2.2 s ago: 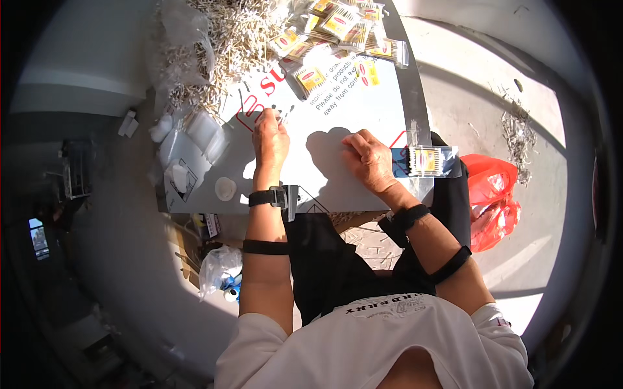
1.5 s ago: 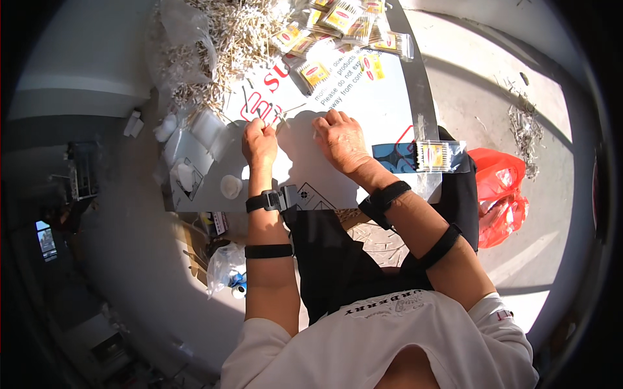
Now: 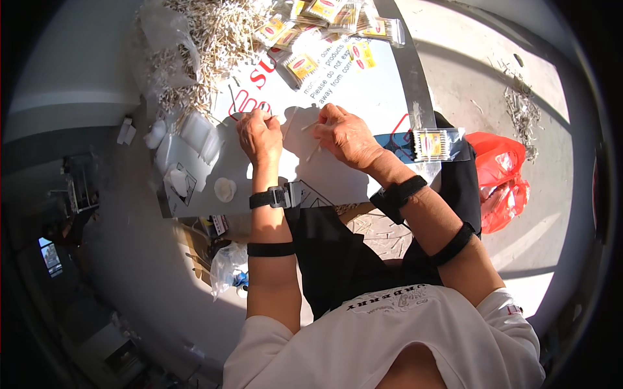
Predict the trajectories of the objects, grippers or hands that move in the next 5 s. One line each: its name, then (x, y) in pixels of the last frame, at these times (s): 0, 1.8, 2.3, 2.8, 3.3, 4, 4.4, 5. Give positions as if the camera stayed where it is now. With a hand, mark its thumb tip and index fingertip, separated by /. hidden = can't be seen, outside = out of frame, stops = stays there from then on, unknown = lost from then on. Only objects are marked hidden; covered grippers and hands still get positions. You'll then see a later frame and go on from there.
bunch of wooden cotton swabs: hidden (321, 137) (323, 143) (333, 146) (332, 150) (335, 148) (331, 148) (339, 154)
left hand: (275, 118)/(269, 119) (245, 81)/(245, 71) (284, 116)/(284, 101) (295, 124)/(296, 118) (294, 111)/(294, 105) (307, 173)/(309, 170) (311, 158)/(309, 142) (317, 155)/(323, 148)
right hand: (327, 141)/(315, 134) (335, 144)/(331, 131) (337, 146)/(337, 135) (356, 153)/(356, 144) (355, 151)/(356, 146) (358, 149)/(359, 143) (354, 157)/(352, 149) (356, 162)/(354, 151)

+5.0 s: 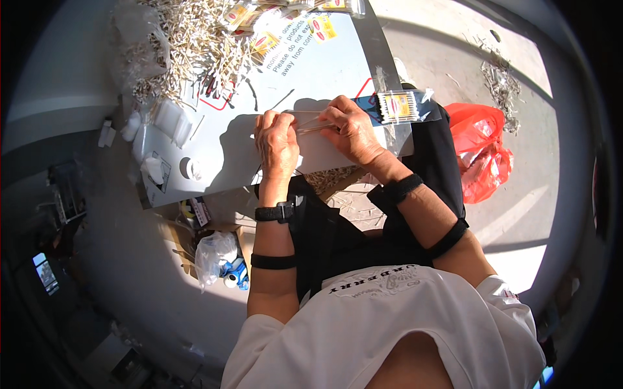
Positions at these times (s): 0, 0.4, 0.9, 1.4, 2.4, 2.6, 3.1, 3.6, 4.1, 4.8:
left hand: (288, 127)/(293, 120) (290, 126)/(295, 111) (290, 130)/(296, 113) (294, 132)/(295, 114) (274, 115)/(272, 108) (287, 120)/(285, 116) (228, 105)/(222, 107) (229, 63)/(216, 68) (259, 91)/(252, 83) (293, 89)/(294, 84)

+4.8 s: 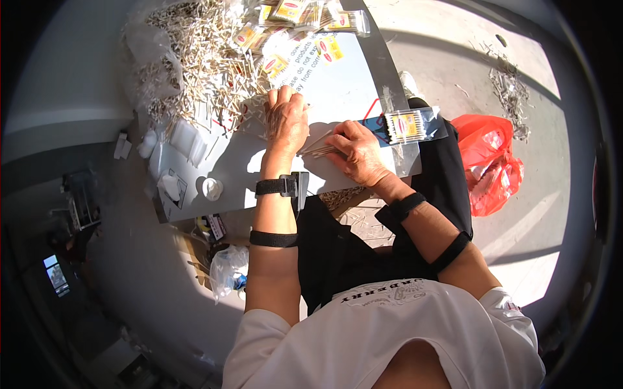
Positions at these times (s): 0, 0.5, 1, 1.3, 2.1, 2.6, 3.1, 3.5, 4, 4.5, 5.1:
bunch of wooden cotton swabs: (317, 146) (320, 145) (322, 143) (320, 143) (324, 142) (323, 140) (326, 137) (318, 140) (316, 140) (323, 139) (333, 135)
left hand: (304, 111)/(305, 106) (302, 119)/(304, 114) (269, 114)/(260, 112) (245, 106)/(244, 118) (311, 128)/(307, 119) (303, 127)/(300, 123) (309, 124)/(310, 121) (285, 113)/(278, 113) (283, 104)/(277, 107) (298, 128)/(295, 119) (344, 151)/(321, 117)

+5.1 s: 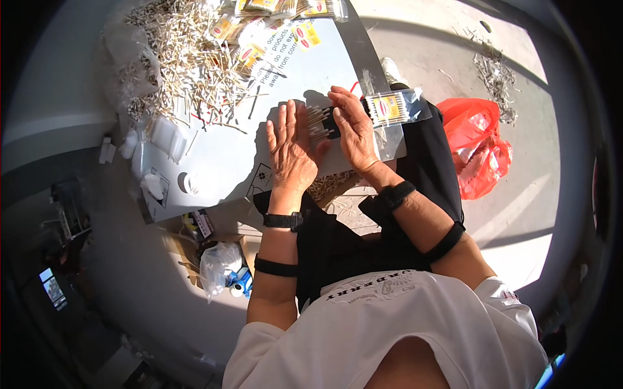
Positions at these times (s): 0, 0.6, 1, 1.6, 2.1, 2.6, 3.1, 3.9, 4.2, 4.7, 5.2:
left hand: (324, 139)/(298, 104) (277, 115)/(269, 95) (289, 102)/(287, 92) (285, 120)/(271, 102) (316, 134)/(286, 106) (302, 128)/(273, 107) (324, 133)/(290, 100) (320, 139)/(304, 108) (325, 144)/(307, 110) (334, 147)/(310, 108) (277, 119)/(266, 99)
right hand: (334, 111)/(329, 97) (323, 103)/(317, 88) (343, 105)/(337, 92) (334, 106)/(329, 91) (337, 103)/(330, 89) (340, 109)/(332, 93) (360, 104)/(349, 92) (324, 157)/(312, 154) (326, 160)/(318, 164) (350, 129)/(346, 118) (329, 106)/(324, 90)

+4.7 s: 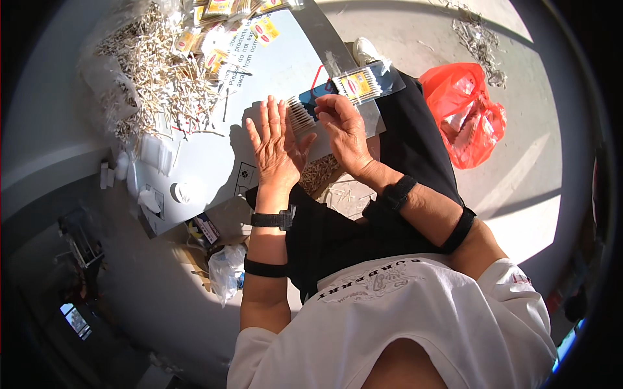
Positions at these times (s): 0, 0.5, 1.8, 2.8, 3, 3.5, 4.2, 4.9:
bunch of wooden cotton swabs: (294, 116) (284, 118) (301, 110) stops
left hand: (312, 135)/(280, 101) (246, 118)/(236, 100) unknown
right hand: (321, 114)/(315, 103) (295, 95)/(290, 80) (314, 114)/(302, 84) (324, 118)/(321, 113) (325, 118)/(322, 113) (323, 115)/(320, 112) (321, 108)/(314, 103) (319, 105)/(313, 98)

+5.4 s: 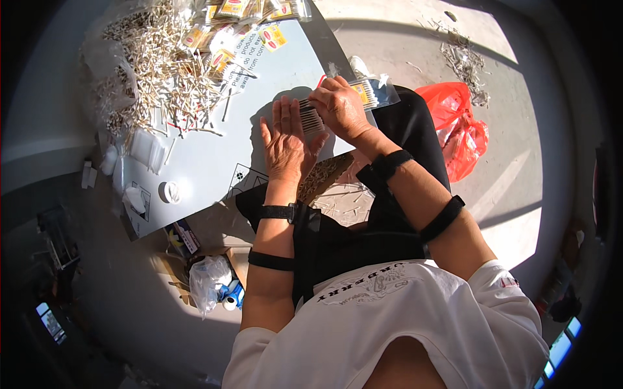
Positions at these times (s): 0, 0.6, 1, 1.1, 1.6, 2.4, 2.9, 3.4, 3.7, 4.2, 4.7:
right hand: (314, 103)/(313, 98) (302, 88)/(304, 85) (308, 103)/(303, 94) (315, 104)/(314, 98) (318, 103)/(316, 97) (294, 94)/(298, 92) (318, 92)/(311, 81) (311, 107)/(304, 88) (315, 136)/(300, 110) (319, 132)/(305, 111) (328, 111)/(319, 96)

